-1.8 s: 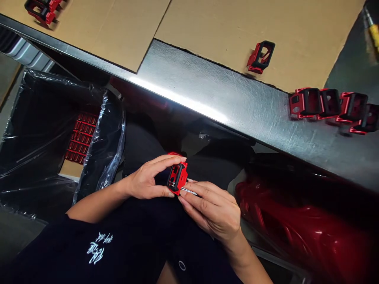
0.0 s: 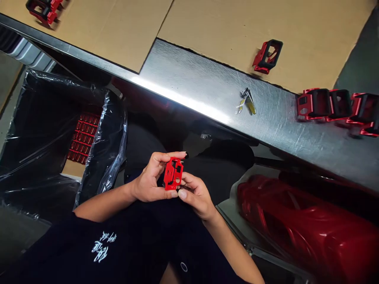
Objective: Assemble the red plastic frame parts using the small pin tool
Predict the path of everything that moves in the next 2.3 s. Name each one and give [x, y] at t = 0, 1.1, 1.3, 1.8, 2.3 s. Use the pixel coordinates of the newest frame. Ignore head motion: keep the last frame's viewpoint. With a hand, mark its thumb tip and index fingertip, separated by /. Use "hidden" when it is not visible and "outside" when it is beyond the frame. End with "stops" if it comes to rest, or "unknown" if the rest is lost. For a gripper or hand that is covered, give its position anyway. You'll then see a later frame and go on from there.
right hand: [179, 192]/[168, 183] [178, 189]/[173, 179] [176, 187]/[173, 177] [177, 187]/[178, 178] [176, 186]/[179, 178]

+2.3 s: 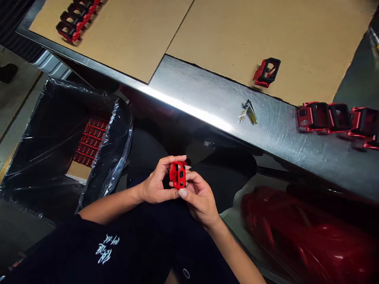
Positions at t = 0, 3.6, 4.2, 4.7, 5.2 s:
red and black plastic frame: [364, 123] outside [220, 173] [206, 189] [217, 190]
red and black plastic frame: [374, 140] outside [204, 165] [189, 183] [193, 174]
left hand: [182, 197]/[178, 159] [147, 155]/[141, 160] [194, 171]/[190, 150] [187, 172]/[196, 175] [188, 169]/[184, 177]
right hand: [180, 190]/[183, 183] [345, 133]/[361, 121] [200, 176]/[198, 170] [177, 197]/[192, 159] [170, 192]/[190, 163]

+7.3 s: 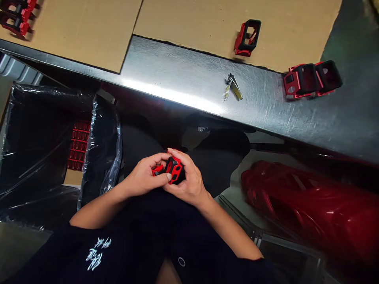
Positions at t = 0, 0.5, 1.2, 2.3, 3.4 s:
red and black plastic frame: [175, 170] [176, 171] [177, 173] [165, 173] [43, 10]
left hand: [170, 176]/[175, 160] [172, 174]/[180, 164] [175, 176]/[177, 162] [168, 163]/[171, 172] [79, 46]/[76, 30]
right hand: [163, 177]/[172, 152] [165, 179]/[174, 152] [163, 185]/[173, 153] [153, 180]/[161, 158] [202, 151]/[204, 142]

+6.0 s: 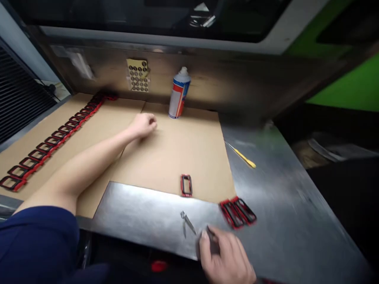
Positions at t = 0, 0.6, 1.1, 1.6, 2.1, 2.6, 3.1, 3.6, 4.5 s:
red and black plastic frame: [187, 185] [184, 202] outside outside outside outside outside outside outside
left hand: [153, 125]/[154, 124] [183, 223]/[185, 191] outside outside outside outside outside outside outside
right hand: [207, 233]/[207, 228] [216, 259]/[208, 251] outside outside outside outside outside outside outside

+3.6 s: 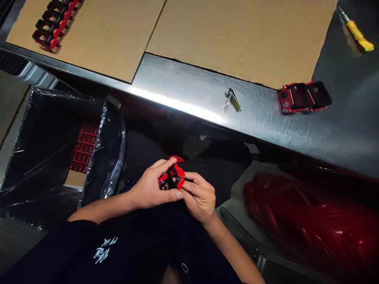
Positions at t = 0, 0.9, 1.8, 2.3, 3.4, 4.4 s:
red and black plastic frame: [175, 177] [176, 180] [179, 182] [179, 181] [183, 189] [178, 180]
red and black plastic frame: [163, 181] [165, 184] [166, 184] [167, 184] [167, 189] [165, 182]
left hand: [184, 195]/[180, 160] [175, 188]/[180, 160] [173, 188]/[187, 164] [174, 187]/[184, 161] [183, 213]/[179, 163] [178, 197]/[178, 158]
right hand: [178, 184]/[171, 183] [181, 182]/[173, 181] [186, 176]/[180, 175] [188, 179]/[183, 179] [187, 180]/[181, 181] [185, 179]/[177, 175]

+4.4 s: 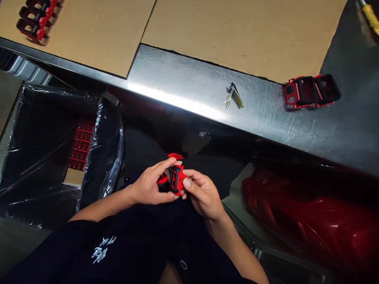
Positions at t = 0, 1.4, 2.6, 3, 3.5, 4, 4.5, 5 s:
small metal nail clipper tool: [235, 95] [235, 95] [235, 95] [235, 95] [243, 115] [196, 201] [189, 202] [190, 198]
red and black plastic frame: [176, 180] [178, 186] [179, 194] [170, 179] [171, 180] [182, 190] [177, 189] [177, 186]
red and black plastic frame: [163, 182] [162, 187] [161, 194] [156, 181] [156, 185] [165, 188] [160, 189] [160, 186]
left hand: [177, 197]/[177, 158] [177, 199]/[183, 168] [178, 207]/[187, 174] [169, 199]/[172, 163] [171, 195]/[174, 161] [181, 205]/[189, 168] [176, 204]/[181, 169] [177, 205]/[181, 166]
right hand: [183, 180]/[175, 175] [171, 177]/[171, 178] [174, 193]/[168, 183] [221, 137]/[226, 130] [239, 120]/[245, 115] [193, 208]/[188, 207] [185, 207]/[179, 206] [185, 205]/[180, 203]

